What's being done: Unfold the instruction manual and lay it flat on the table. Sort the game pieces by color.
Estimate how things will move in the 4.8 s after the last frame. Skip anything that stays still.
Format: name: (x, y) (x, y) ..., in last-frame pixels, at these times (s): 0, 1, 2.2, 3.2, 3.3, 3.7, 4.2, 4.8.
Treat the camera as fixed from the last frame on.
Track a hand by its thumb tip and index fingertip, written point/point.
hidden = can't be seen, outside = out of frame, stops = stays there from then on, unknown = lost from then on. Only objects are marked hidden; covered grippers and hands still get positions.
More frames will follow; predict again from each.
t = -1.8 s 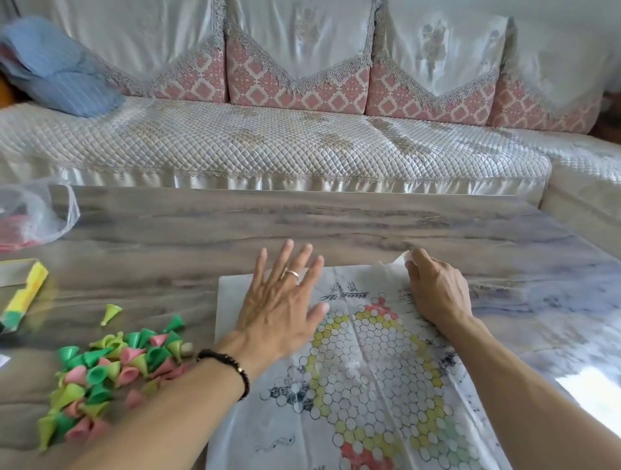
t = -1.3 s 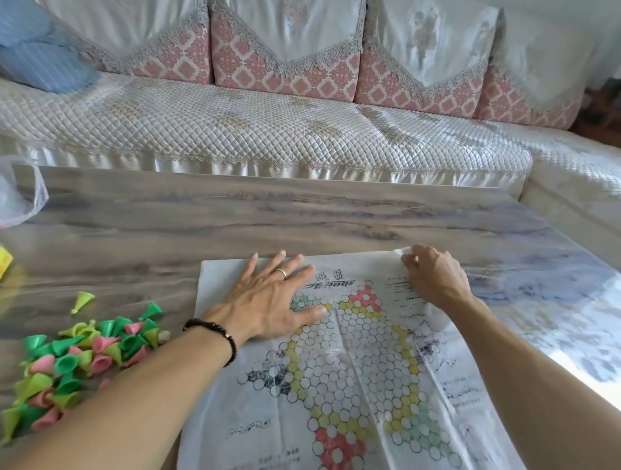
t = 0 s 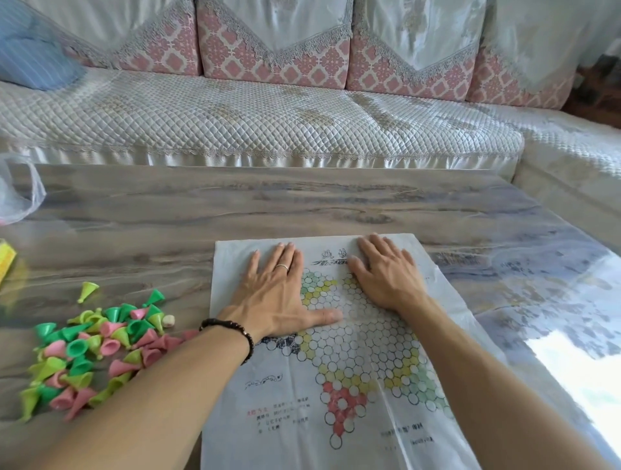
green cone game piece: hidden (141, 388) (141, 388) (141, 388) (141, 388) (141, 388) (131, 399) (139, 383)
left hand: (341, 312)/(298, 242) (360, 380)/(337, 312) outside/(268, 375) (26, 463)/(35, 387) (34, 449)/(51, 383) (49, 439)/(75, 410) (62, 361)/(88, 328) (62, 350)/(90, 340)
right hand: (351, 254)/(359, 237) (382, 288)/(395, 271) (414, 397)/(434, 354) (130, 381)/(122, 348) (122, 402)/(108, 361) (58, 446)/(82, 421) (111, 414)/(82, 418) (126, 406)/(106, 386)

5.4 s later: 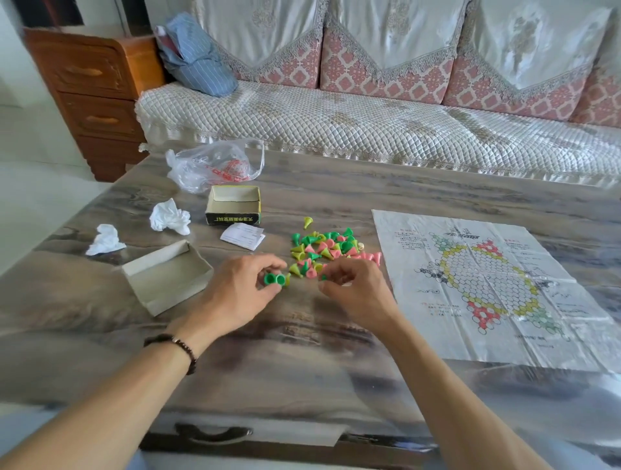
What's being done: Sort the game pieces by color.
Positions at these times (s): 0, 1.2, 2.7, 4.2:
bunch of green cone pieces: (275, 279) (235, 327) stops
green cone game piece: (323, 277) (261, 323) stops
left hand: (279, 285)/(288, 267) (244, 267)/(244, 252) (293, 231)/(292, 234) (239, 289)/(241, 292)
right hand: (322, 285)/(319, 279) (308, 256)/(306, 247) (314, 253)/(305, 252) (273, 314)/(261, 293)

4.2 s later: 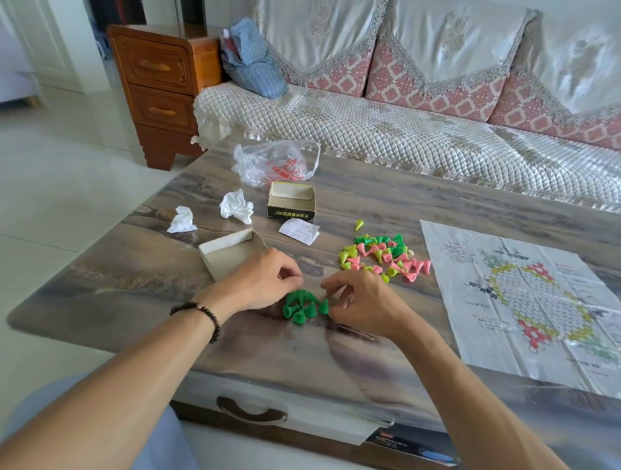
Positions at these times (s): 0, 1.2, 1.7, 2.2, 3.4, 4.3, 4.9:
bunch of green cone pieces: hidden (368, 242) (367, 241) (369, 233) (316, 293) (305, 296) hidden
bunch of green cone pieces: hidden (395, 248) (390, 247) (392, 247) (330, 300) stops
left hand: (302, 279)/(302, 282) (362, 242)/(370, 238) (366, 243)/(372, 236) (366, 231)/(375, 222) (317, 286)/(320, 285) (380, 225)/(384, 221) (383, 238)/(386, 233)
right hand: (331, 306)/(319, 285) (394, 252)/(385, 244) (396, 249)/(388, 244) (393, 248)/(392, 242) (331, 306)/(323, 289) (418, 235)/(412, 232) (402, 237)/(399, 232)

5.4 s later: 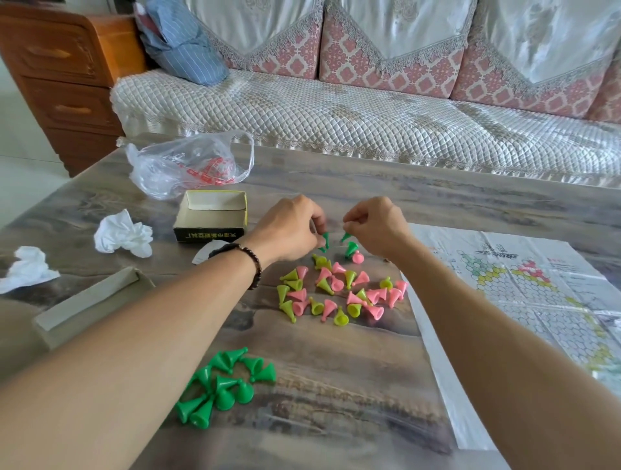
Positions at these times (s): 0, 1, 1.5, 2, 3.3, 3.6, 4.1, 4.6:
green cone game piece: (324, 241) (292, 255) (238, 314) (198, 366) hidden hidden hidden hidden
bunch of green cone pieces: (346, 236) (334, 237) (264, 323) (253, 395) hidden hidden hidden hidden
bunch of pink cone pieces: hidden hidden hidden hidden (337, 284) (339, 288) (344, 294) (349, 299)
bunch of pink cone pieces: hidden hidden hidden hidden (369, 302) (371, 295) (380, 289) (378, 288)
left hand: (325, 242)/(325, 236) (293, 254)/(291, 249) (238, 311)/(237, 307) (202, 347)/(196, 353) (343, 302)/(344, 285) (342, 298)/(342, 302) (361, 295)/(354, 293) (359, 298)/(350, 290)
right hand: (350, 223)/(343, 222) (337, 236)/(335, 234) (267, 320)/(266, 319) (254, 381)/(254, 387) (381, 310)/(374, 300) (377, 307)/(373, 291) (395, 290)/(377, 279) (396, 290)/(384, 286)

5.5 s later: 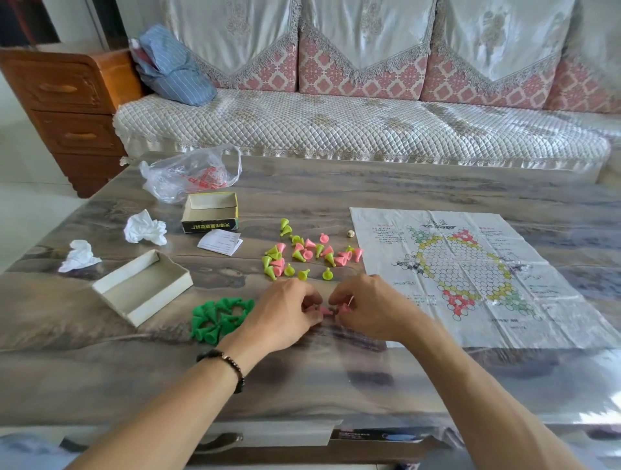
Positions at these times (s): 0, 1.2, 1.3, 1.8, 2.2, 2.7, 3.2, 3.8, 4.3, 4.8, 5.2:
bunch of pink cone pieces: (319, 311) (311, 321) stops
bunch of pink cone pieces: (347, 256) (343, 259) (343, 259) (347, 271) (341, 299) (343, 308) stops
bunch of pink cone pieces: hidden hidden hidden hidden hidden hidden hidden (356, 252) (350, 256) (343, 262) (338, 266)
bunch of pink cone pieces: hidden hidden hidden hidden hidden hidden hidden (308, 249) (311, 243) (314, 238) (321, 261)
left hand: (324, 307)/(323, 295) (283, 263)/(289, 263) (284, 265)/(290, 265) (288, 265)/(294, 268) (327, 308)/(330, 299) (324, 343)/(335, 297) (334, 319)/(329, 292) (299, 241)/(311, 230) (312, 250)/(314, 250) (310, 239)/(317, 236) (317, 249)/(321, 247)
right hand: (343, 309)/(328, 300) (336, 257)/(341, 256) (338, 259)/(338, 258) (348, 273)/(339, 270) (341, 296)/(333, 294) (358, 311)/(333, 299) (347, 309)/(330, 294) (355, 249)/(352, 243) (335, 238)/(329, 233) (335, 248)/(328, 253) (342, 258)/(338, 262)

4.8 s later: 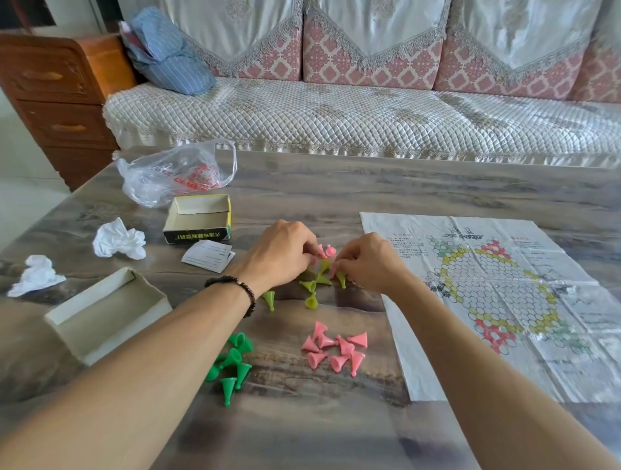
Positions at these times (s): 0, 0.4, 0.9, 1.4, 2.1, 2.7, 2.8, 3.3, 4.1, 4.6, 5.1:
bunch of pink cone pieces: (355, 283) (348, 290) (369, 346) (368, 349) (377, 356) (377, 356) (377, 356) (377, 356) hidden hidden hidden
bunch of pink cone pieces: (319, 253) (328, 284) (342, 338) (345, 341) hidden hidden hidden hidden hidden hidden hidden
pink cone game piece: hidden hidden (280, 268) (280, 268) (280, 268) (281, 265) (281, 267) (301, 277) (312, 337) (311, 325) (303, 332)
bunch of pink cone pieces: hidden hidden (325, 256) (325, 256) (325, 256) (318, 254) (317, 253) (331, 254) (323, 338) (329, 333) (329, 333)
left hand: (315, 254)/(323, 250) (323, 271)/(328, 268) (340, 331)/(347, 331) (338, 333)/(349, 328) (313, 311)/(318, 306) (281, 253)/(279, 243) (286, 259)/(281, 256) (304, 271)/(300, 276) (317, 336)/(311, 335) (309, 322)/(308, 321) (306, 319)/(277, 269)
right hand: (344, 264)/(336, 270) (353, 281)/(349, 286) (376, 337)/(369, 343) (374, 345)/(363, 351) (372, 299)/(387, 318) (319, 245)/(310, 242) (322, 247)/(315, 248) (333, 245)/(327, 247) (327, 324)/(314, 333) (347, 299)/(328, 304) (329, 292)/(346, 265)

